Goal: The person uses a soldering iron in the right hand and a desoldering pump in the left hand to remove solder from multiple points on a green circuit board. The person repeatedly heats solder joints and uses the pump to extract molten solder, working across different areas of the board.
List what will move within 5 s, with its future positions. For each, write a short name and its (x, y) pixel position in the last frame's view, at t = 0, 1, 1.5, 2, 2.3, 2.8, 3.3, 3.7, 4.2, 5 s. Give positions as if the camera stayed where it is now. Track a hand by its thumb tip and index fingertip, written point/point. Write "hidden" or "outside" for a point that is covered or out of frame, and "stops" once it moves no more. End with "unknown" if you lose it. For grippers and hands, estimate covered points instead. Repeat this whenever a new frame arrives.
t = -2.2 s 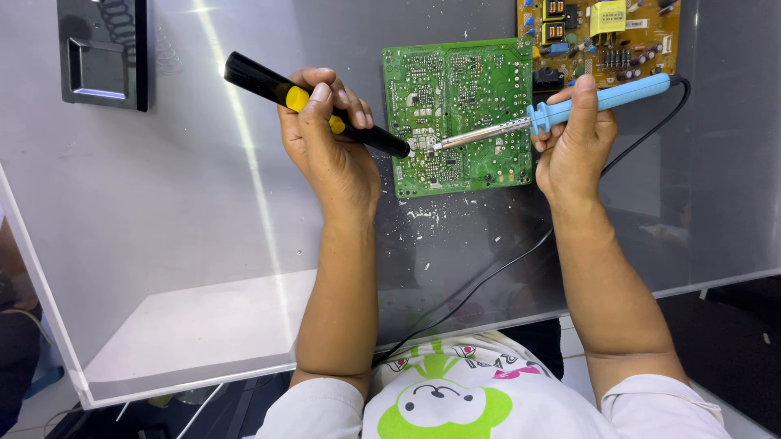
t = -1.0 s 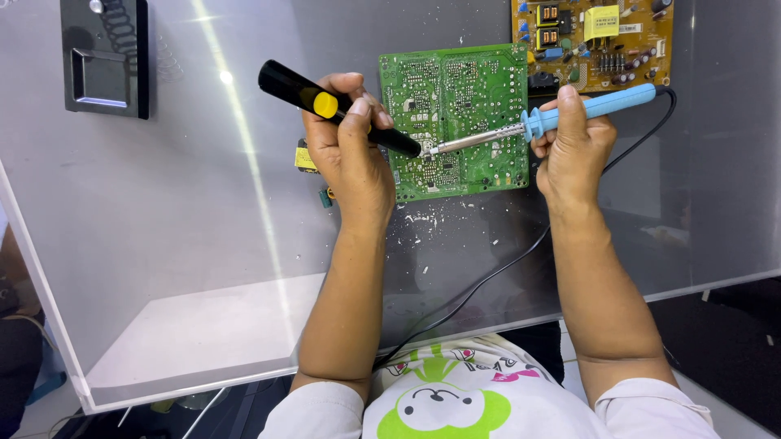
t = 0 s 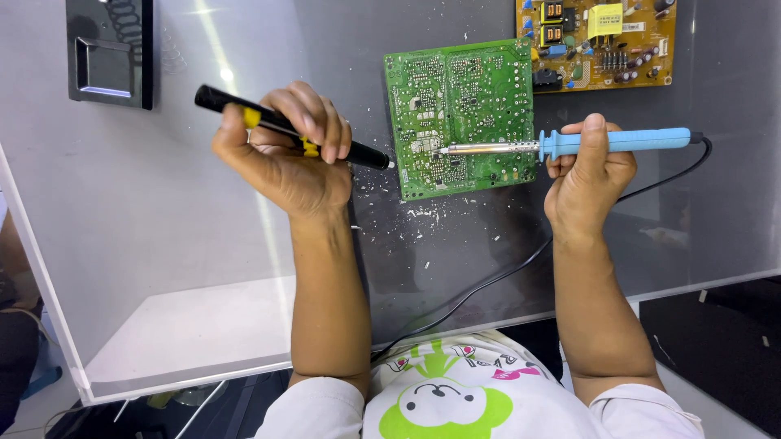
blue-handled soldering iron: (563, 144) (558, 144) (552, 153) (556, 158) (623, 146) (578, 187) (557, 206) (545, 211) (545, 208) (512, 243)
black and yellow desoldering pump: (295, 129) (331, 116) (345, 112) (360, 110) (428, 100) (294, 134) (295, 128) (297, 91) (329, 87) (337, 91)
left hand: (232, 107)/(306, 136) (336, 97)/(334, 88) (363, 101)/(351, 79) (381, 104)/(371, 79) (448, 109)/(441, 56) (213, 111)/(303, 149) (250, 103)/(266, 71) (309, 74)/(270, 40) (351, 76)/(297, 31) (364, 81)/(299, 34)
right hand: (594, 117)/(566, 139) (580, 117)/(564, 132) (562, 134)/(557, 145) (568, 142)/(563, 147) (664, 134)/(633, 141) (614, 172)/(586, 180) (580, 199)/(567, 198) (563, 210)/(555, 203) (563, 207)/(556, 199) (517, 244)/(518, 242)

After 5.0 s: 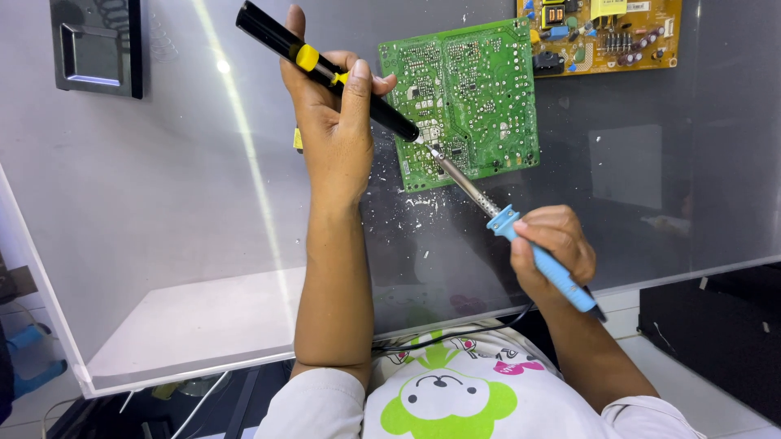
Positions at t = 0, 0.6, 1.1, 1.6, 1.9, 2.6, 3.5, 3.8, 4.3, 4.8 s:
blue-handled soldering iron: (512, 232) (497, 244) (499, 242) (576, 219) (568, 220) (538, 169) (514, 212) (513, 212) (506, 218) (499, 223)
black and yellow desoldering pump: (332, 77) (348, 75) (362, 73) (361, 75) (318, 118) (291, 95) (312, 71) (312, 72) (313, 72) (322, 73)
left hand: (359, 65)/(290, 17) (378, 68)/(315, 11) (392, 69)/(329, 11) (396, 79)/(386, 32) (264, 85)/(338, 117) (292, 79)/(281, 47) (339, 61)/(292, 17) (339, 61)/(292, 17) (343, 63)/(295, 21) (352, 63)/(305, 21)
right hand: (518, 233)/(518, 231) (488, 252)/(495, 246) (491, 257)/(497, 243) (624, 231)/(589, 212) (610, 232)/(581, 215) (591, 175)/(556, 163) (530, 223)/(523, 207) (528, 225)/(521, 209) (515, 224)/(513, 215) (499, 230)/(500, 224)

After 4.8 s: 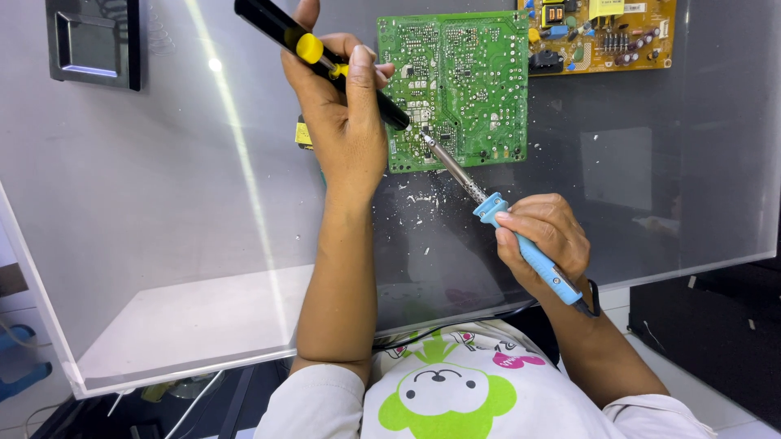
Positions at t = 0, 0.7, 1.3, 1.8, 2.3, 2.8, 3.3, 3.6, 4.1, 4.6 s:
blue-handled soldering iron: (500, 218) (508, 207) (546, 207) (563, 211) (559, 209) (573, 203) (564, 184) (576, 182) (604, 167) (640, 132)
black and yellow desoldering pump: (327, 65) (345, 66) (379, 69) (305, 112) (296, 111) (308, 108) (308, 104) (288, 73) (334, 50) (335, 49)
left hand: (357, 55)/(310, 11) (379, 58)/(329, 12) (409, 64)/(373, 16) (187, 134)/(332, 137) (247, 83)/(264, 69) (276, 70)/(284, 49) (269, 71)/(283, 53) (289, 53)/(251, 28) (362, 44)/outside (365, 44)/outside
right hand: (501, 224)/(502, 219) (509, 205)/(511, 205) (560, 208)/(558, 202) (585, 210)/(576, 205) (581, 210)/(571, 203) (611, 207)/(589, 195) (575, 194)/(578, 179) (595, 183)/(588, 174) (639, 166)/(611, 163) (688, 127)/(647, 127)

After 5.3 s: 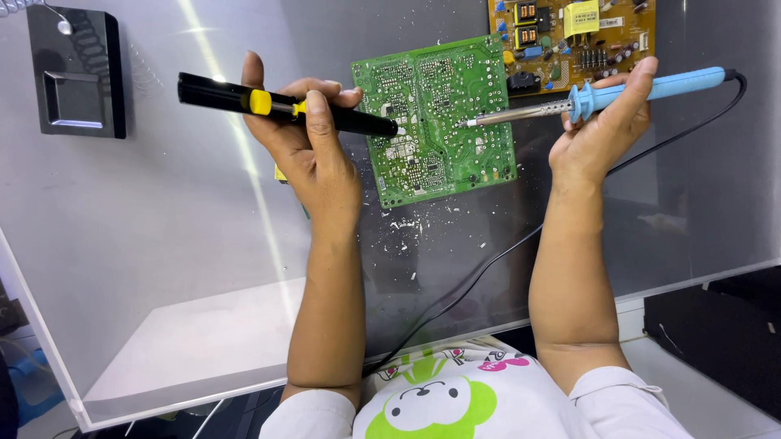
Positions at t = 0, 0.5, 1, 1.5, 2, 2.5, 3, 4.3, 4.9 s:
blue-handled soldering iron: (596, 100) (593, 101) (593, 107) (592, 108) (593, 114) (591, 120) (580, 138) (603, 177) (582, 194)
black and yellow desoldering pump: (290, 109) (361, 83) (366, 85) (366, 84) (371, 85) (364, 92) (366, 91) (404, 98) (322, 126)
left hand: (310, 98)/(250, 64) (390, 78)/(335, 29) (396, 83)/(344, 36) (396, 81)/(346, 34) (401, 82)/(351, 33) (390, 86)/(333, 44) (396, 85)/(336, 41) (434, 100)/(404, 52) (234, 113)/(344, 157)
right hand: (651, 69)/(603, 97) (649, 69)/(604, 92) (650, 78)/(599, 102) (648, 79)/(596, 101) (636, 85)/(600, 105) (624, 92)/(603, 108) (597, 114)/(588, 126) (639, 168)/(612, 172) (616, 186)/(590, 187)

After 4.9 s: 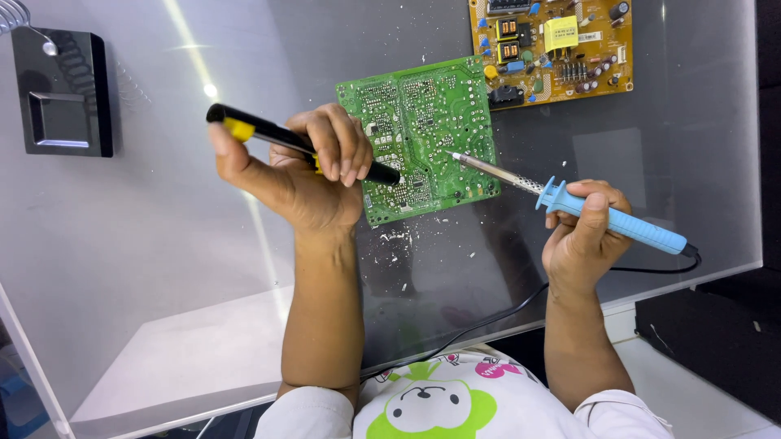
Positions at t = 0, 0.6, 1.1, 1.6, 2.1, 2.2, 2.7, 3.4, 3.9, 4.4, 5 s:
blue-handled soldering iron: (566, 202) (563, 201) (563, 198) (563, 197) (561, 196) (561, 195) (562, 172) (560, 169) (578, 163) (575, 165) (564, 169)
black and yellow desoldering pump: (306, 145) (308, 132) (321, 124) (333, 118) (336, 115) (336, 115) (344, 115) (361, 117) (407, 125) (345, 131) (300, 137)
left hand: (218, 135)/(329, 175) (275, 117)/(312, 117) (281, 108)/(325, 98) (303, 104)/(338, 89) (326, 106)/(346, 91) (325, 104)/(346, 90) (343, 104)/(351, 82) (383, 113)/(368, 83) (438, 124)/(426, 85) (274, 159)/(381, 137) (276, 120)/(284, 108)
right hand: (598, 195)/(574, 196) (594, 192)/(570, 193) (592, 189)/(567, 194) (587, 186)/(567, 193) (589, 189)/(567, 190) (590, 188)/(567, 191) (593, 157)/(568, 165) (590, 152)/(566, 162) (616, 151)/(588, 159) (614, 152)/(584, 160) (598, 153)/(571, 164)

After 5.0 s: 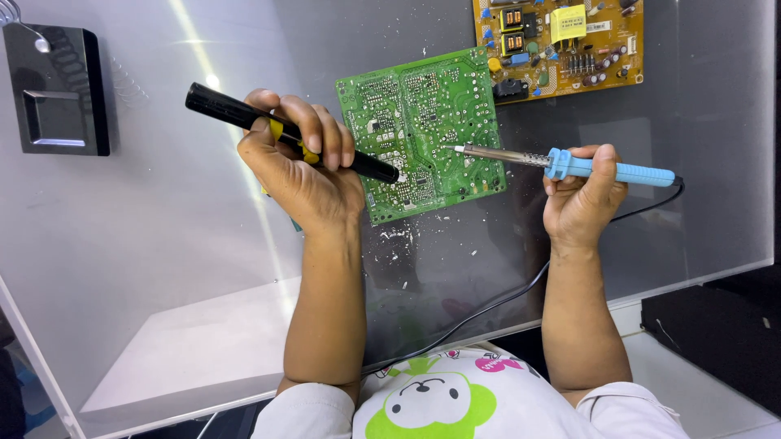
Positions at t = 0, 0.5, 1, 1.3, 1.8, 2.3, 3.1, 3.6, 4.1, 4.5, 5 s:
blue-handled soldering iron: (569, 166) (569, 168) (567, 186) (559, 197) (559, 202) (587, 171) (578, 170) (591, 163) (595, 136) stops
black and yellow desoldering pump: (295, 137) (325, 118) (359, 120) (361, 121) (375, 122) (391, 126) (286, 137) (329, 91) (352, 100) (374, 103) (381, 106)
left hand: (270, 119)/(278, 106) (350, 108)/(330, 88) (392, 112)/(365, 81) (395, 113)/(366, 80) (408, 117)/(383, 83) (420, 125)/(403, 85) (251, 118)/(265, 107) (358, 86)/(305, 37) (387, 92)/(323, 40) (405, 97)/(352, 42) (412, 99)/(363, 45)
right hand: (605, 149)/(576, 160) (603, 153)/(576, 161) (589, 174)/(574, 180) (576, 186)/(565, 189) (572, 190)/(563, 193) (634, 163)/(599, 165) (622, 160)/(589, 165) (639, 144)/(603, 157) (650, 107)/(603, 130) (648, 110)/(602, 134) (641, 111)/(600, 134)

